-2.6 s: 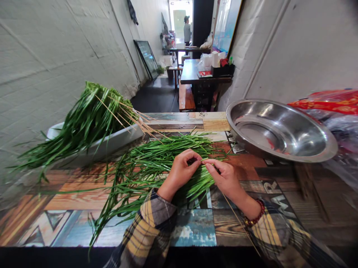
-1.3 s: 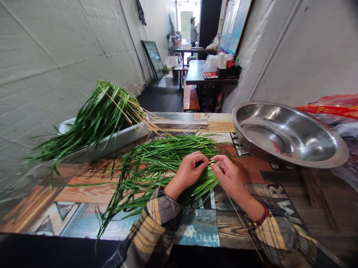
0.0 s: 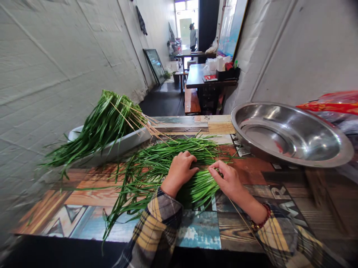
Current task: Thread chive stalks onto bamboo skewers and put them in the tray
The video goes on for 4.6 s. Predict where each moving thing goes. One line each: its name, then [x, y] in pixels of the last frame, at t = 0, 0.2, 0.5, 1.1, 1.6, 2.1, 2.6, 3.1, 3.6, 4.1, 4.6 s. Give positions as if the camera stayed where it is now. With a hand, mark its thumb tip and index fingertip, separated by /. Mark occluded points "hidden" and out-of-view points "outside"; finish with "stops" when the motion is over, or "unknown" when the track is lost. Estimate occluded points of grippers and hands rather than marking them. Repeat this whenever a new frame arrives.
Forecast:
left hand: [196, 168]/[197, 163] [192, 162]/[192, 165] [198, 163]/[202, 162] [188, 157]/[188, 153] [192, 159]/[193, 161] [189, 154]/[193, 152] [196, 158]/[201, 155] [185, 153]/[187, 156] [190, 155]/[191, 155] [199, 159]/[204, 159] [202, 161]/[205, 162]

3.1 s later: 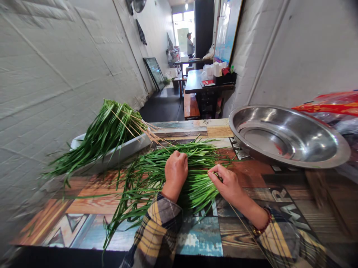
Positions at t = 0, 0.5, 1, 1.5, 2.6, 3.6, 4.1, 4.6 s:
bamboo skewer threaded with chives: [203, 190] [204, 190] [205, 189] [204, 188] [205, 187] [205, 187] [205, 188] [207, 180]
left hand: [185, 158]/[187, 161] [189, 159]/[190, 159] [199, 164]/[203, 164] [201, 165]/[205, 166] [203, 167]/[208, 168] [203, 168]/[206, 171] [205, 169]/[208, 173] [207, 167]/[208, 173]
right hand: [210, 172]/[209, 177] [211, 173]/[209, 176] [212, 170]/[209, 172] [211, 172]/[208, 171] [211, 171]/[207, 169] [211, 171]/[210, 165] [211, 171]/[212, 168] [220, 164]/[211, 161]

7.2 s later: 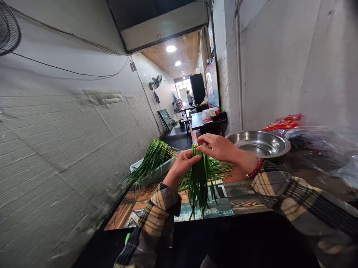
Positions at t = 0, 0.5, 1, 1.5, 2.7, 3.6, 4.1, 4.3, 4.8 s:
bamboo skewer threaded with chives: [199, 168] [197, 177] [197, 171] [217, 182] [221, 188] [216, 178] [216, 178] [217, 176] [219, 174]
left hand: [202, 157]/[205, 156] [205, 164]/[205, 164] [202, 166]/[202, 163] [211, 179]/[211, 175] [207, 161]/[208, 162] [208, 167]/[210, 166] [207, 162]/[209, 163] [209, 160]/[210, 161] [217, 164]/[216, 164]
right hand: [198, 147]/[199, 144] [193, 153]/[198, 158] [198, 146]/[202, 153] [222, 170]/[222, 176] [229, 175]/[229, 181] [219, 165]/[220, 170] [219, 165]/[220, 169] stops

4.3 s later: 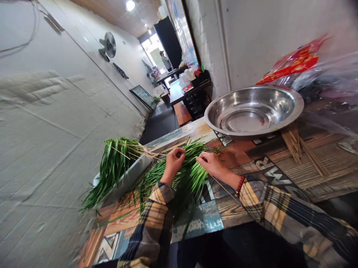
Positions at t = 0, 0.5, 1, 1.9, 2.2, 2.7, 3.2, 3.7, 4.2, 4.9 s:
left hand: [184, 155]/[186, 154] [193, 161]/[194, 161] [192, 164]/[193, 164] [192, 164]/[194, 165] [192, 164]/[194, 166] [182, 161]/[186, 159] [187, 163]/[188, 163] [188, 164]/[189, 166] [186, 162]/[189, 161] [187, 162]/[190, 162]

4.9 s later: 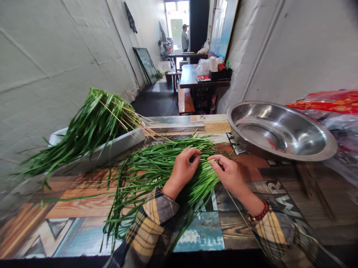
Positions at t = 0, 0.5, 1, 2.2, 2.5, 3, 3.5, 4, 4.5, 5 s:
bamboo skewer threaded with chives: [205, 179] [206, 181] [206, 181] [205, 180] [205, 181] [180, 224] hidden hidden hidden hidden
left hand: [198, 157]/[201, 157] [204, 160]/[206, 162] [205, 161]/[206, 163] [207, 162]/[211, 163] [210, 159]/[208, 167] unknown
right hand: [212, 162]/[208, 161] [211, 162]/[208, 162] [211, 162]/[208, 163] [213, 162]/[209, 160] [215, 153]/[205, 154] [247, 167]/[224, 164] unknown

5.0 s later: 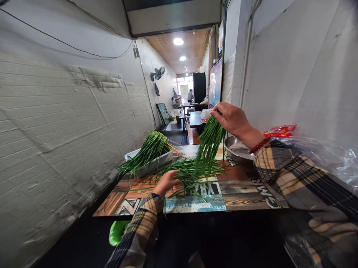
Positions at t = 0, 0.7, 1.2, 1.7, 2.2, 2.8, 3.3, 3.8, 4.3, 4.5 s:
bamboo skewer threaded with chives: [211, 137] [187, 137] [160, 142] [145, 143] [155, 142] stops
left hand: [184, 178]/[182, 172] [201, 155]/[178, 134] [153, 160]/[151, 143] [134, 148]/[132, 140] [155, 149]/[144, 143] [179, 179]/[178, 170] [198, 201]/[201, 198] [185, 196]/[188, 194] [167, 183]/[166, 182] [183, 182]/[182, 180]
right hand: [210, 113]/[212, 116] [182, 121]/[184, 124] [165, 128]/[165, 131] [219, 169]/[219, 168] unknown

